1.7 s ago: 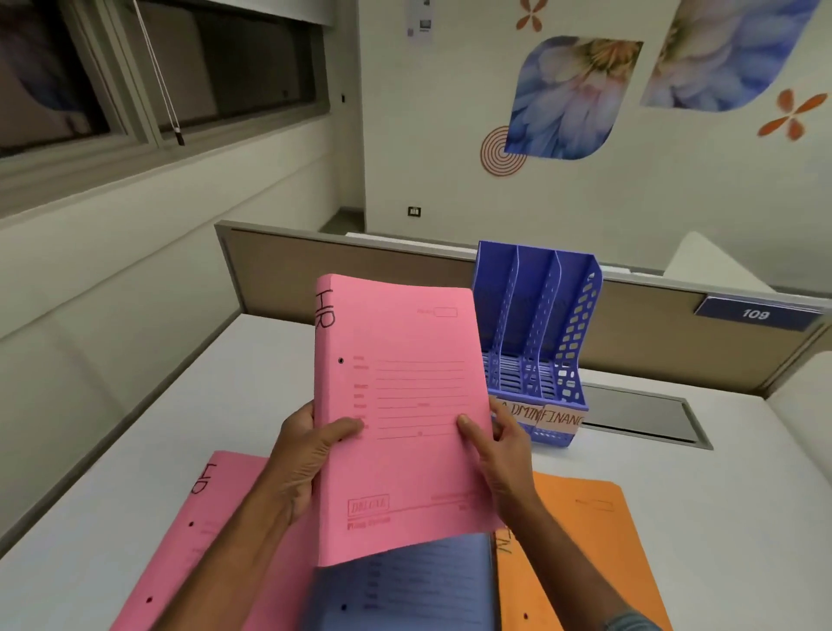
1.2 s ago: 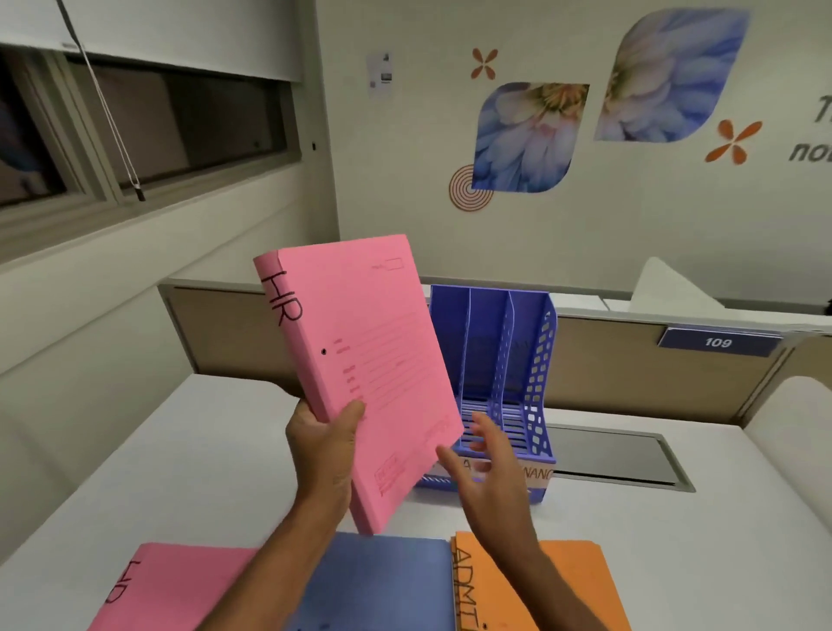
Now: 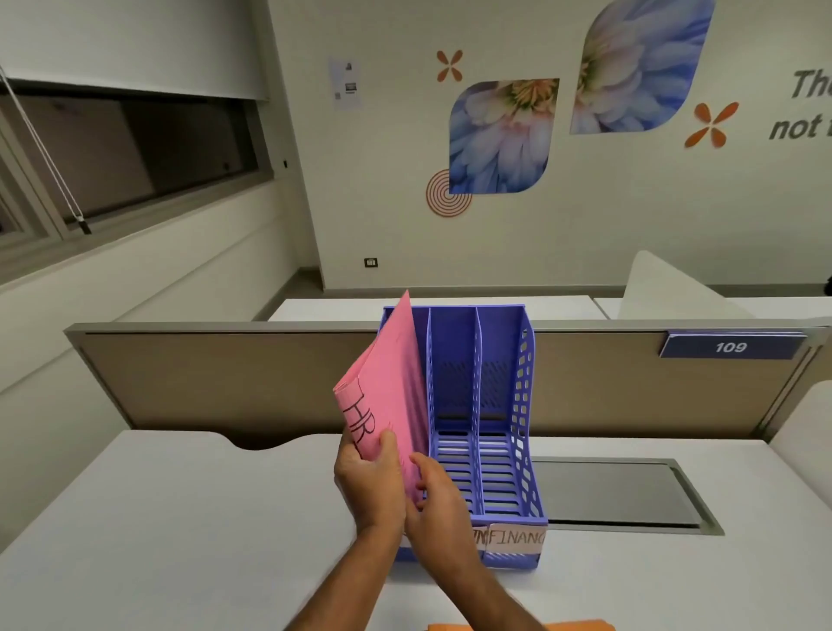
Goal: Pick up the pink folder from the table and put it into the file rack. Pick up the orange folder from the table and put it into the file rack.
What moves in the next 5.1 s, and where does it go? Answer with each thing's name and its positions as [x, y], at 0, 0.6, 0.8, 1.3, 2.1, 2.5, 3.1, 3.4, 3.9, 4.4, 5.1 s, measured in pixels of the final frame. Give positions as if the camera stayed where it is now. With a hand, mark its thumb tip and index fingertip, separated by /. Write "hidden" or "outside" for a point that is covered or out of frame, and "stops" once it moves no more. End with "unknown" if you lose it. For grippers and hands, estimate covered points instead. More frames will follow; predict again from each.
pink HR folder: [387, 390] [388, 410] stops
pink HR folder: outside outside outside outside outside outside outside outside outside [261, 626] [333, 392]
left hand: [384, 431]/[366, 419] [380, 502]/[331, 464] [307, 608]/[250, 553] outside outside outside outside outside outside outside [328, 460]/[308, 442]
right hand: [396, 488]/[413, 451] [387, 553]/[408, 505] outside/[369, 575] outside outside outside outside outside outside outside/[361, 622] [333, 605]/[377, 527]

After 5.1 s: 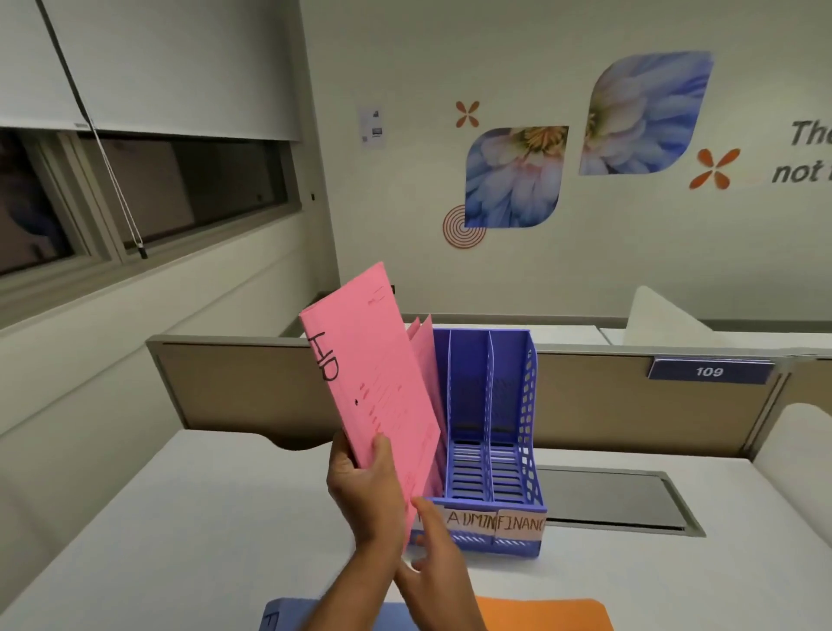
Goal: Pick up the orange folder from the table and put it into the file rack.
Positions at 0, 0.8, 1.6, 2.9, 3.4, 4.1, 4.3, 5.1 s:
pink HR folder: [377, 390] [407, 368] [418, 368] [415, 413] stops
orange ADMIN folder: [543, 615] [543, 615] [543, 615] [543, 615] [543, 615] [543, 615] [543, 615] outside
left hand: [380, 434]/[365, 421] [415, 405]/[400, 390] [417, 410]/[413, 395] [377, 561]/[368, 523] outside outside outside outside
right hand: [380, 544]/[411, 493] [416, 478]/[436, 444] [423, 485]/[437, 450] [405, 591]/[422, 544] outside outside outside outside

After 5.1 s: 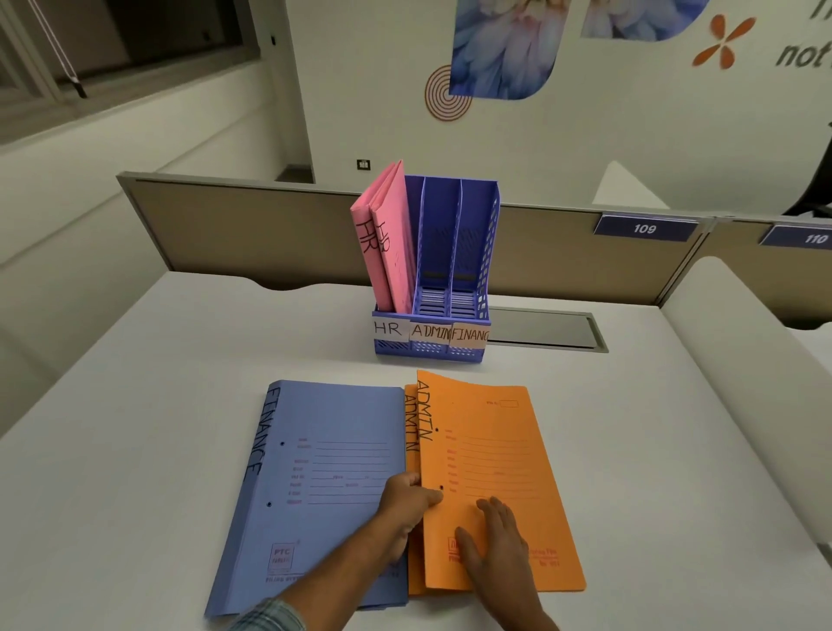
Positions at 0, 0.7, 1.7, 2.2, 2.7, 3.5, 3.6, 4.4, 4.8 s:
orange ADMIN folder: [491, 479] [467, 409] [394, 197] [403, 191] [423, 206] [426, 227] stops
left hand: [441, 494]/[442, 484] [412, 431]/[412, 413] [397, 230]/[403, 226] [407, 227]/[407, 234] [420, 238]/[425, 240] [415, 315]/[404, 299] [417, 334]/[402, 309] [424, 472]/[400, 436] [427, 484]/[399, 464]
right hand: [460, 526]/[479, 498] [521, 425]/[537, 421] [405, 320]/[423, 285] [420, 297]/[426, 278] [422, 306]/[425, 288] [440, 344]/[450, 319] [441, 362]/[455, 335] [465, 488]/[488, 455] [476, 518]/[503, 483]

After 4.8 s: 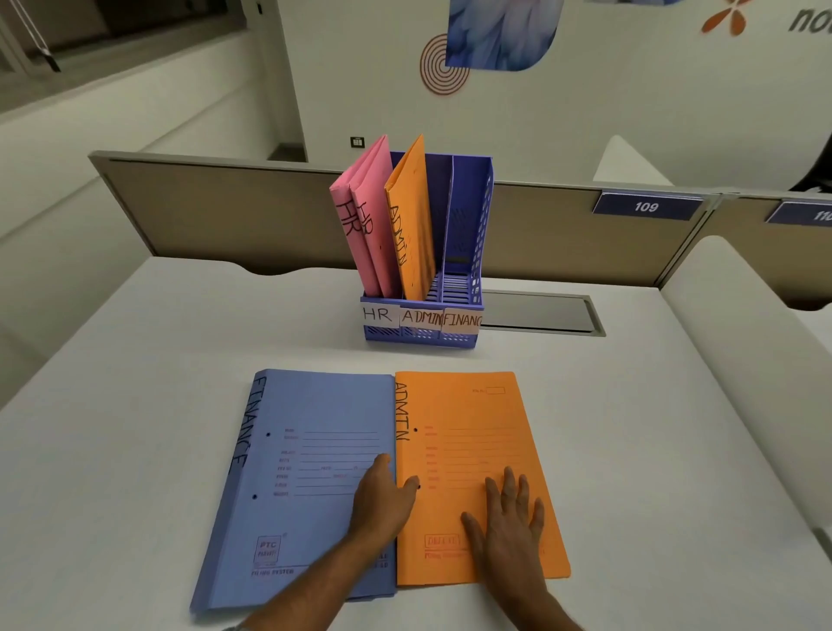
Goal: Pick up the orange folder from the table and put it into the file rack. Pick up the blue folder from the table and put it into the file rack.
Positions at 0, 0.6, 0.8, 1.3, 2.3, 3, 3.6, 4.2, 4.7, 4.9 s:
orange ADMIN folder: [473, 471] [477, 471] [467, 457] [439, 368] [391, 161] [420, 201] [404, 224] stops
left hand: [416, 475]/[388, 455] [424, 474]/[427, 467] [420, 465]/[424, 454] [404, 393]/[402, 371] [392, 216]/[381, 206] [413, 228]/[415, 231] [404, 260]/[393, 237] [352, 386]/[323, 344] [300, 461]/[266, 420] [281, 470]/[245, 436]
right hand: [466, 509]/[494, 472] [476, 512]/[497, 480] [490, 497]/[515, 471] [496, 392]/[515, 377] [394, 289]/[403, 265] [416, 276]/[415, 269] [415, 303]/[429, 276] [385, 389]/[402, 359] [342, 488]/[371, 440] [327, 516]/[360, 462]

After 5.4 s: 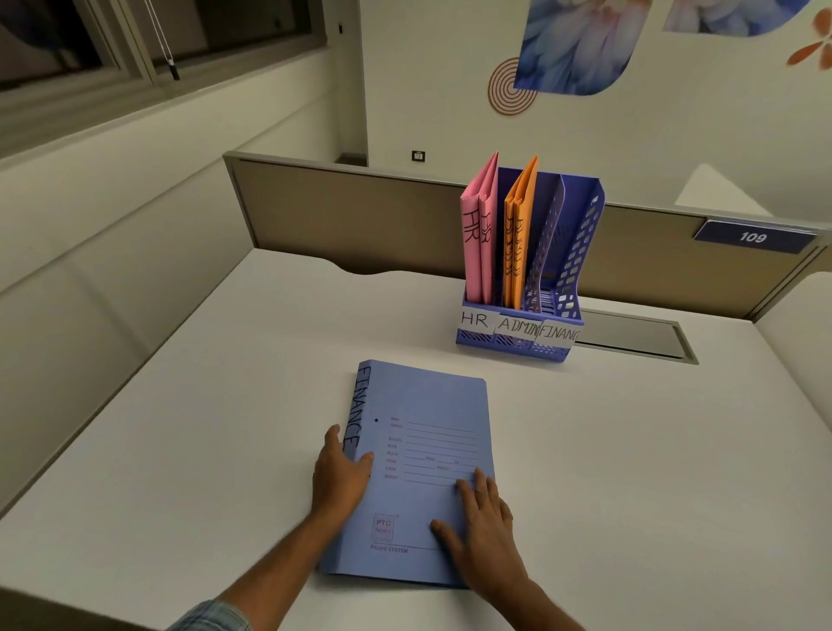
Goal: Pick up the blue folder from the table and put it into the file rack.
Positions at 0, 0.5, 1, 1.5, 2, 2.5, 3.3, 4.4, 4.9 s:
blue FINANCE folder: [416, 468] [418, 470] [417, 463] [434, 438] [473, 417] [523, 282] [551, 192] [551, 209] [566, 236]
left hand: [370, 453]/[336, 427] [372, 451]/[351, 437] [378, 447]/[362, 439] [388, 429]/[372, 411] [451, 422]/[436, 402] [527, 302]/[517, 277] [581, 222]/[568, 204] [576, 245]/[566, 236] [579, 258]/[562, 250]
right hand: [437, 517]/[460, 474] [435, 517]/[460, 475] [437, 514]/[460, 474] [484, 447]/[509, 436] [521, 416]/[543, 406] [533, 389]/[574, 349] [545, 303]/[565, 277] [548, 302]/[558, 277] [552, 300]/[570, 277]

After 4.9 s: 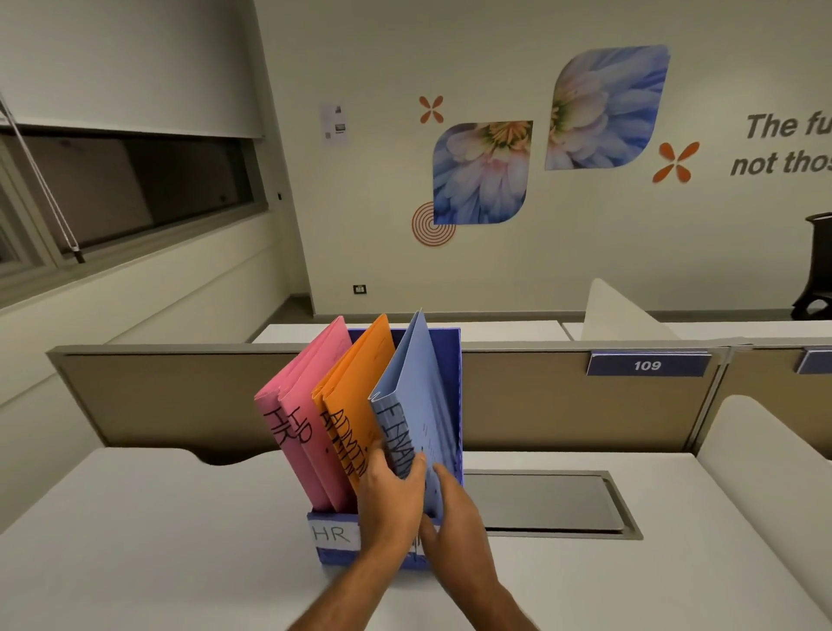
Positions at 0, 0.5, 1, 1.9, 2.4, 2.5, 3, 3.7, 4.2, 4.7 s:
blue FINANCE folder: outside outside outside outside outside outside outside outside [345, 523] [376, 414]
left hand: [422, 450]/[403, 439] [378, 574]/[349, 520] outside outside outside outside outside outside outside [354, 503]/[320, 481]
right hand: [411, 504]/[435, 462] [377, 600]/[408, 532] outside outside outside outside outside outside outside outside/[395, 577]

